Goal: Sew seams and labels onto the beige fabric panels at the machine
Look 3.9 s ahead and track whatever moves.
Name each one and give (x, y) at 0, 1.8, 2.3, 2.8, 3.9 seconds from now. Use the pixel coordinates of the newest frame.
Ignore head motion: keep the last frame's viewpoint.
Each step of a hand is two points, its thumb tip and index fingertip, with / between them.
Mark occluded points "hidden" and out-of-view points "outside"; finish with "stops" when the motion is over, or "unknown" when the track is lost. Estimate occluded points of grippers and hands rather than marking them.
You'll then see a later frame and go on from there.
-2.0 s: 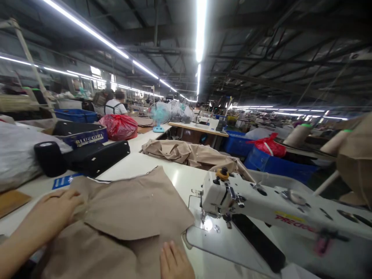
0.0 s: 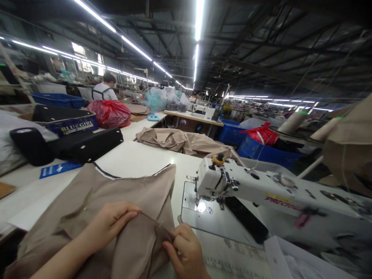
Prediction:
beige fabric garment piece with black-and-white trim: (110, 221) (145, 211) (149, 201) (159, 192) (149, 193)
left hand: (135, 214)/(142, 216) (195, 204)/(190, 202) (195, 201)/(197, 194) (207, 205)/(208, 216) (197, 219)/(202, 215)
right hand: (169, 240)/(173, 256) (194, 243)/(197, 223) (192, 236)/(196, 217) (194, 238)/(197, 222) (204, 242)/(195, 233)

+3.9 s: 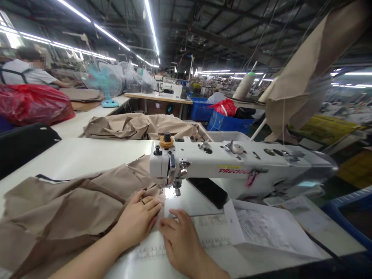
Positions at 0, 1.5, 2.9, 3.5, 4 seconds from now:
beige fabric garment piece with black-and-white trim: (84, 209) (84, 203) (84, 206) (94, 188) (94, 186)
left hand: (158, 214)/(164, 206) (148, 211)/(149, 215) (156, 217)/(162, 217) (157, 194)/(161, 195) (154, 195)/(160, 195)
right hand: (166, 236)/(156, 230) (162, 210)/(161, 213) (164, 214)/(158, 215) (169, 205)/(163, 196) (173, 202)/(166, 200)

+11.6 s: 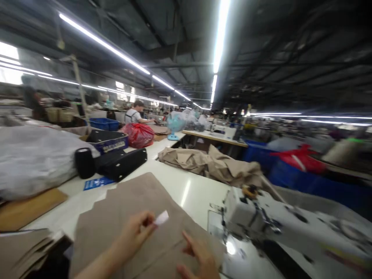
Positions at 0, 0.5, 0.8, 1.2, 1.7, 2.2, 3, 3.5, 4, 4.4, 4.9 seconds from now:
beige fabric panel with patch pocket: (139, 229) (146, 234) (150, 236) (156, 241) (163, 235) (166, 242) (144, 244) (152, 253) (150, 249) (162, 243) (162, 244)
small white label: (162, 218) outside hidden hidden hidden hidden hidden hidden hidden hidden hidden

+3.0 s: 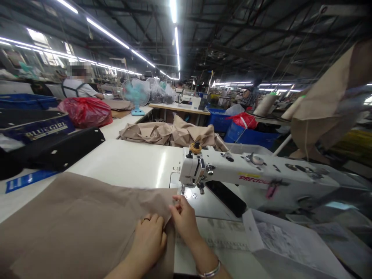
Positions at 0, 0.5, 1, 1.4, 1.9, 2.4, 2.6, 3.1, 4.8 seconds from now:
beige fabric panel with patch pocket: (90, 229) (95, 234) (95, 231) (113, 219) (109, 222) (110, 222) (110, 223) (110, 224) (129, 198)
left hand: (163, 232)/(163, 231) (107, 189)/(120, 193) (161, 211)/(160, 218) (163, 187)/(160, 188) (162, 184)/(158, 188) (167, 184)/(159, 189) (167, 184)/(159, 189) (166, 180)/(159, 185) unknown
right hand: (172, 206)/(173, 200) (152, 245)/(151, 219) (164, 220)/(164, 221) (171, 218)/(171, 221) (170, 221)/(174, 227) (169, 222)/(174, 228) (170, 222)/(175, 227) (169, 224)/(174, 228) (184, 205)/(183, 201)

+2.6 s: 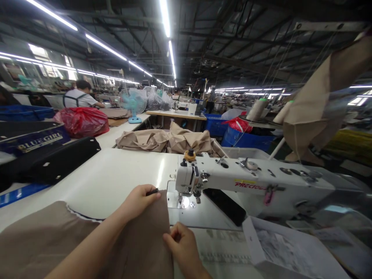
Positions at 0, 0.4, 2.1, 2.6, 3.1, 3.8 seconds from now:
beige fabric panel with patch pocket: (102, 240) (101, 242) (124, 211) (117, 226) (110, 244) (105, 251)
right hand: (166, 236)/(172, 241) (166, 238)/(171, 243) (182, 216)/(181, 211) (185, 219)/(183, 216) outside outside

